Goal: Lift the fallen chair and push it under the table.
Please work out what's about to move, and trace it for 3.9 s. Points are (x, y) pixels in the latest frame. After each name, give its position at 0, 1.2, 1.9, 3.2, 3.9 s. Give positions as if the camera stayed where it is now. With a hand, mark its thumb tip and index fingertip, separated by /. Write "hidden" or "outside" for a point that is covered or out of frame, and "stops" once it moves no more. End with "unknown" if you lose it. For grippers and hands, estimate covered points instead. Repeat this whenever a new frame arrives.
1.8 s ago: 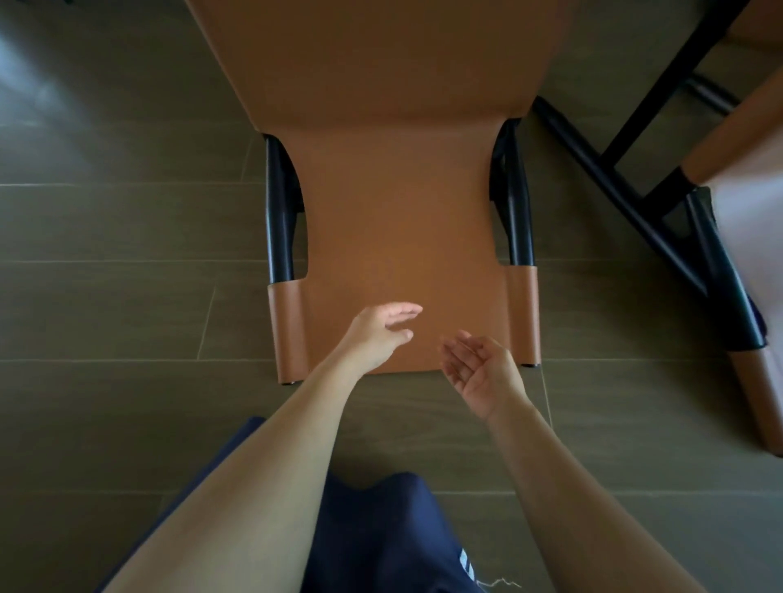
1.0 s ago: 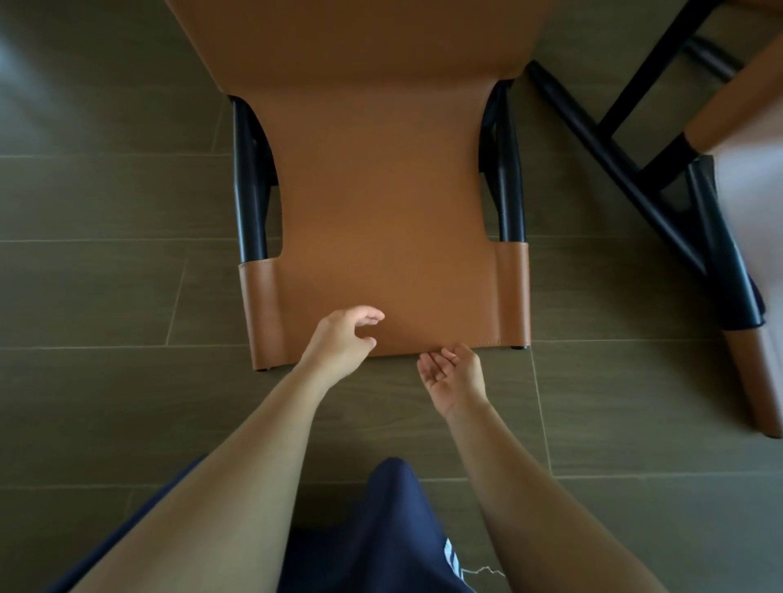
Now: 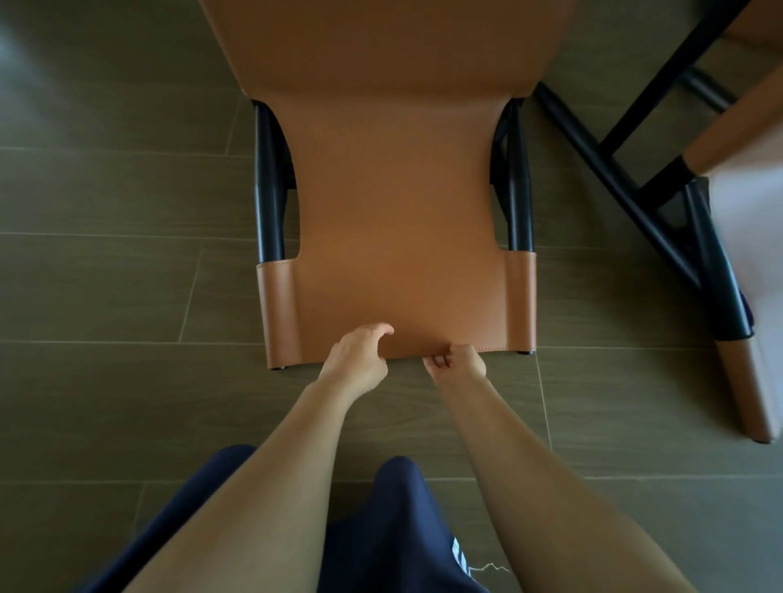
brown leather chair with black frame: (389, 116) outside hidden hidden outside
left hand: (374, 355)/(390, 324) (391, 495)/(432, 387) unknown
right hand: (444, 353)/(442, 344) (542, 518)/(518, 459) unknown

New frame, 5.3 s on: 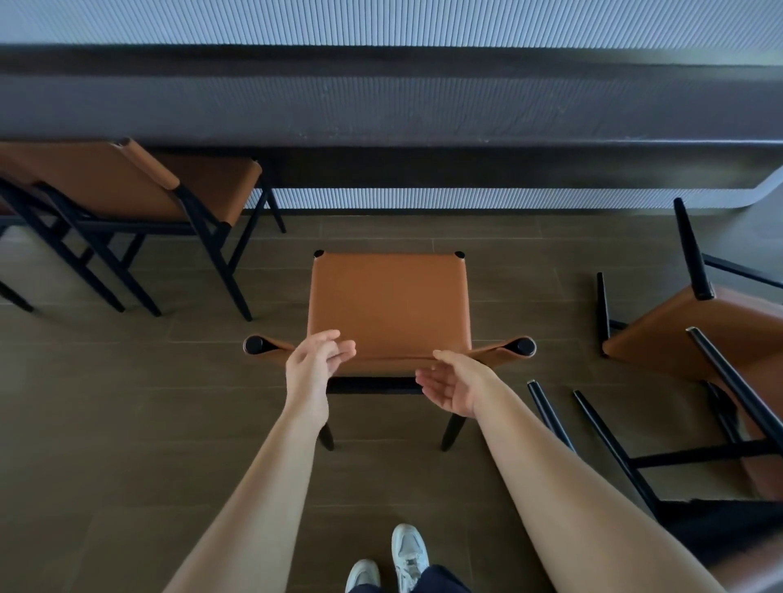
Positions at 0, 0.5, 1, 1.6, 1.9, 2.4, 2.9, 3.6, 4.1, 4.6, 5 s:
brown leather chair with black frame: (389, 333) (389, 331) (390, 321) (390, 286) (390, 265) (393, 247) (398, 231) (366, 167) (349, 191) (343, 196) (334, 198)
left hand: (334, 346)/(341, 335) (344, 332)/(329, 347) (355, 333)/(346, 324) (355, 243)/(353, 236) (359, 207)/(356, 206) (362, 172)/(359, 173) (359, 146)/(356, 150) (320, 67)/(317, 72) (301, 135)/(288, 139) (295, 145)/(281, 146) (283, 154)/(276, 153)
right hand: (425, 357)/(424, 369) (432, 338)/(436, 340) (428, 331)/(430, 318) (428, 246)/(429, 245) (431, 213)/(432, 218) (431, 174)/(425, 176) (431, 151)/(430, 160) (387, 71)/(387, 63) (358, 136)/(358, 143) (349, 146)/(354, 151) (333, 156)/(335, 157)

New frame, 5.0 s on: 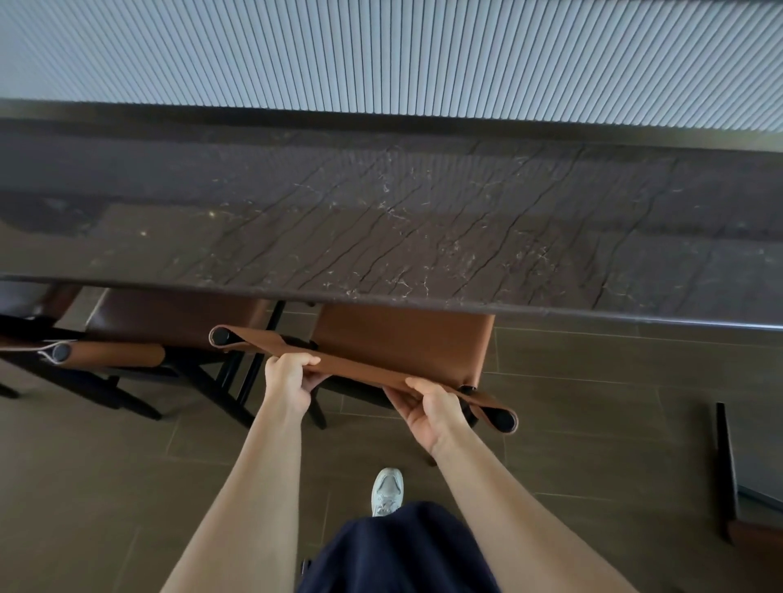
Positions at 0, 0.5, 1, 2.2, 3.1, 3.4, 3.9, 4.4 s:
left hand: (317, 362)/(305, 346) (323, 346)/(315, 339) (325, 364)/(322, 358) (443, 592)/(466, 590) unknown
right hand: (400, 384)/(402, 376) (408, 358)/(411, 359) (450, 380)/(438, 379) outside unknown

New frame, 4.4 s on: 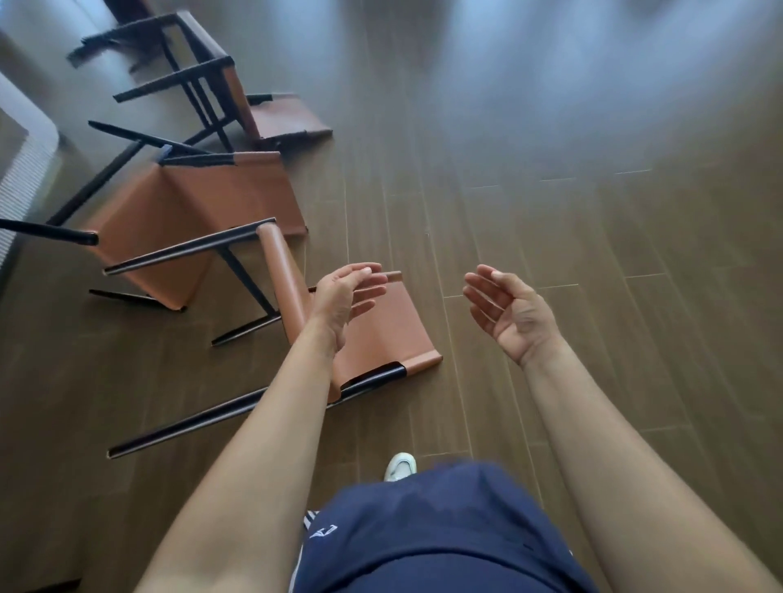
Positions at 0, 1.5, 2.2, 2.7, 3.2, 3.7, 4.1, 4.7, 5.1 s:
left hand: (367, 270)/(381, 268) (442, 98)/(447, 93) (454, 101)/(452, 95) (476, 122)/(474, 113) (437, 212)/(438, 202) (413, 267)/(409, 261) (409, 293)/(405, 288) (415, 311)/(412, 312) (413, 318)/(413, 317)
right hand: (489, 274)/(478, 268) (499, 63)/(490, 60) (467, 65)/(457, 66) (466, 105)/(458, 107) (430, 200)/(423, 205) (409, 260)/(407, 265) (405, 284)/(404, 288) (410, 294)/(408, 298) (410, 297)/(409, 303)

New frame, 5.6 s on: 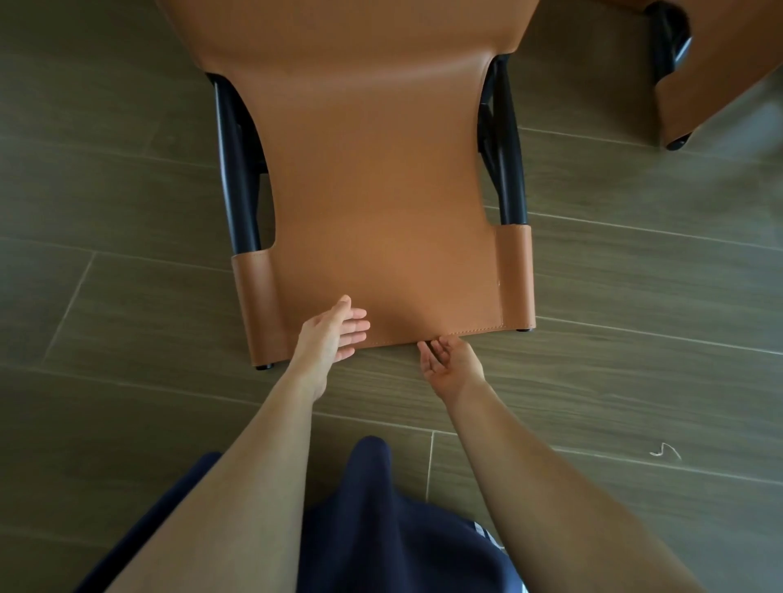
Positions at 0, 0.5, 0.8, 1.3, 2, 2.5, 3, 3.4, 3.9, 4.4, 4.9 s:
brown leather chair with black frame: (365, 92) (365, 92) (367, 93) (357, 41) outside outside hidden hidden hidden hidden hidden
left hand: (346, 296)/(367, 312) (353, 321)/(368, 317) (344, 318)/(354, 309) (364, 342)/(383, 276) outside unknown
right hand: (431, 340)/(430, 341) (433, 334)/(435, 332) (430, 328)/(426, 319) (448, 309)/(437, 307) outside unknown

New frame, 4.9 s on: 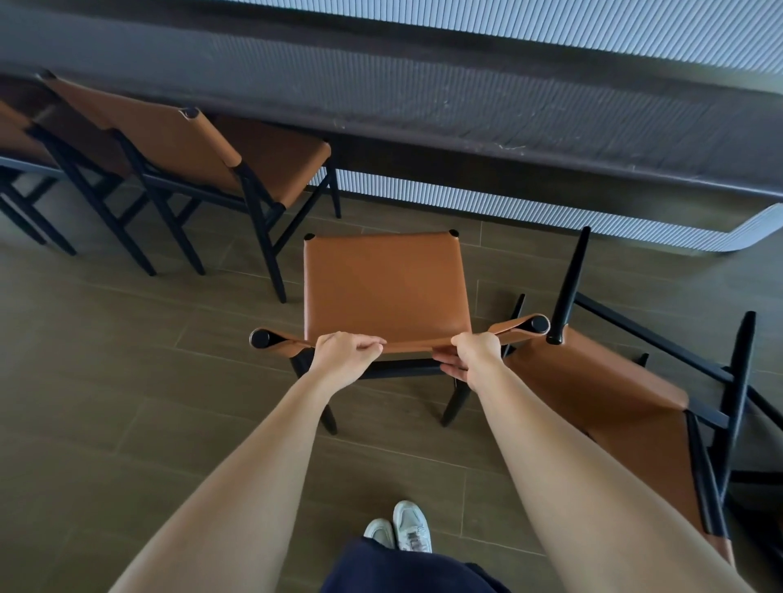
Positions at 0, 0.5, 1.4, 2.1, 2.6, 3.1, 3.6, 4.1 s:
brown leather chair with black frame: (387, 320) (386, 319) (394, 281) (394, 216) (383, 172) (381, 137) (388, 118) (396, 78)
left hand: (375, 338)/(387, 342) (337, 341)/(355, 361) (368, 306)/(359, 298) (358, 188)/(358, 189) (351, 122)/(346, 143) (355, 99)/(353, 100) (352, 95)/(352, 93) (361, 61)/(364, 50)
right hand: (459, 346)/(455, 337) (447, 327)/(449, 340) (445, 304)/(443, 296) (436, 192)/(437, 185) (436, 143)/(435, 138) (434, 110)/(430, 104) (429, 97)/(425, 91) (440, 67)/(442, 57)

